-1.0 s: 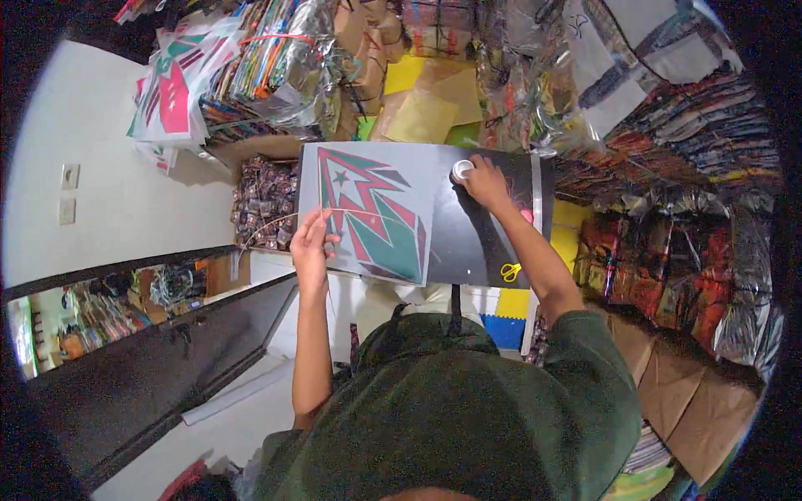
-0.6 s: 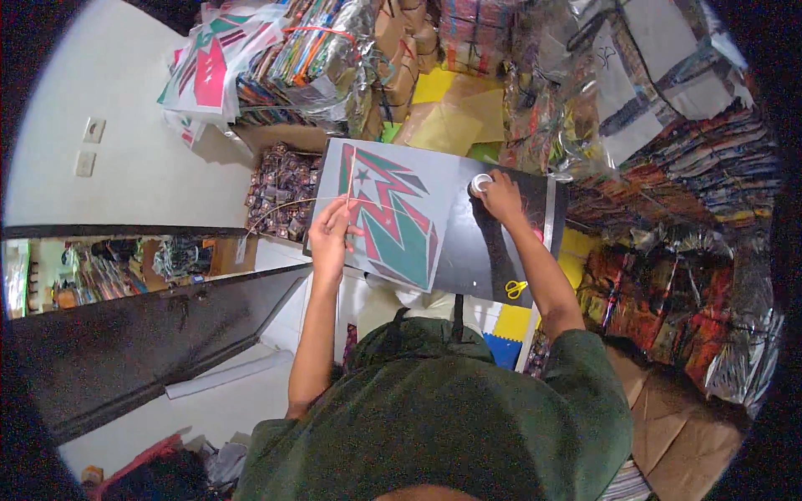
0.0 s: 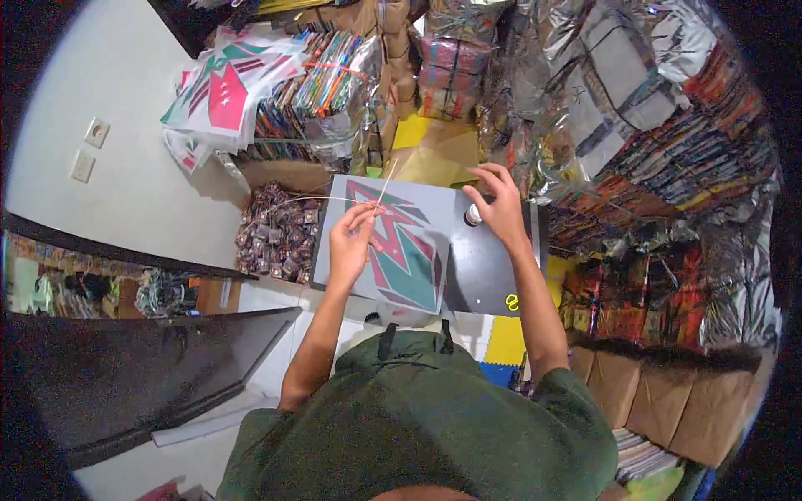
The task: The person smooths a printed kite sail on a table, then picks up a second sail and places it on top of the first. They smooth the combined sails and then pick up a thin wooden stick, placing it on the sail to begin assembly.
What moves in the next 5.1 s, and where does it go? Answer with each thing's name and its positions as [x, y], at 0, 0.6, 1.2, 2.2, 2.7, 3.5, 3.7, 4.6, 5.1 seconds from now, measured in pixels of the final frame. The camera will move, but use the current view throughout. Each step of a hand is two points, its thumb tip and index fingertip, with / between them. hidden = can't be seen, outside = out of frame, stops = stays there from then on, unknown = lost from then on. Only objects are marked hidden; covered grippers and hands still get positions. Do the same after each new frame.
thin bamboo kite frame: [377, 204] [335, 226] [330, 237] [382, 238] [398, 275] [388, 262] [390, 267] stops
left hand: [372, 217]/[374, 205] [326, 235]/[334, 223] [319, 247]/[330, 235] [373, 240]/[381, 226] [390, 276]/[387, 273] [403, 293]/[404, 292] [399, 296]/[401, 296] stops
right hand: [466, 192]/[473, 173] [398, 205]/[404, 179] [384, 222]/[404, 184] [445, 261]/[477, 248] [422, 296]/[440, 301] [466, 242]/[487, 232] [465, 209]/[480, 207] [463, 213]/[468, 209] [471, 219]/[476, 220]

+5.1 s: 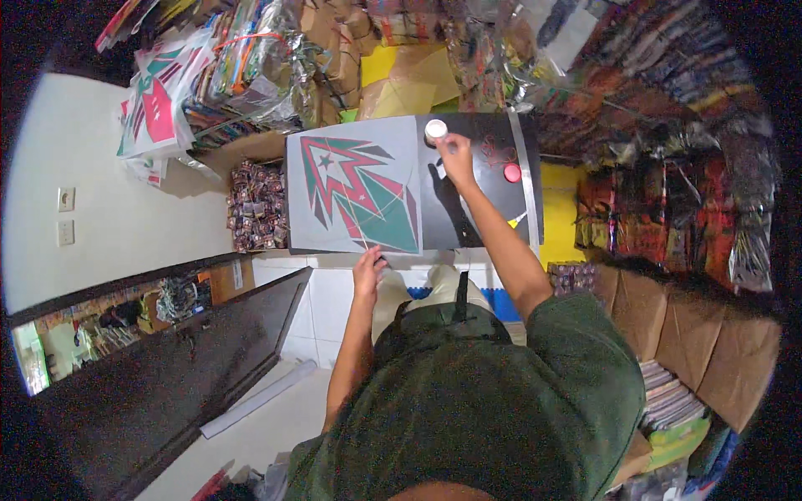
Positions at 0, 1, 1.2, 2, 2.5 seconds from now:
thin bamboo kite frame: [356, 218] [355, 224] [357, 226] [369, 231] [374, 232]
yellow-handled scissors: [515, 222] [515, 222] [515, 222] [489, 231] [411, 281]
left hand: [372, 250]/[377, 247] [378, 264]/[377, 260] [378, 265]/[381, 263] [384, 270]/[388, 271] [393, 274]/[380, 266]
right hand: [436, 144]/[442, 143] [515, 235]/[510, 246] [509, 240]/[507, 245] [491, 233]/[492, 227] [413, 285]/[413, 280]

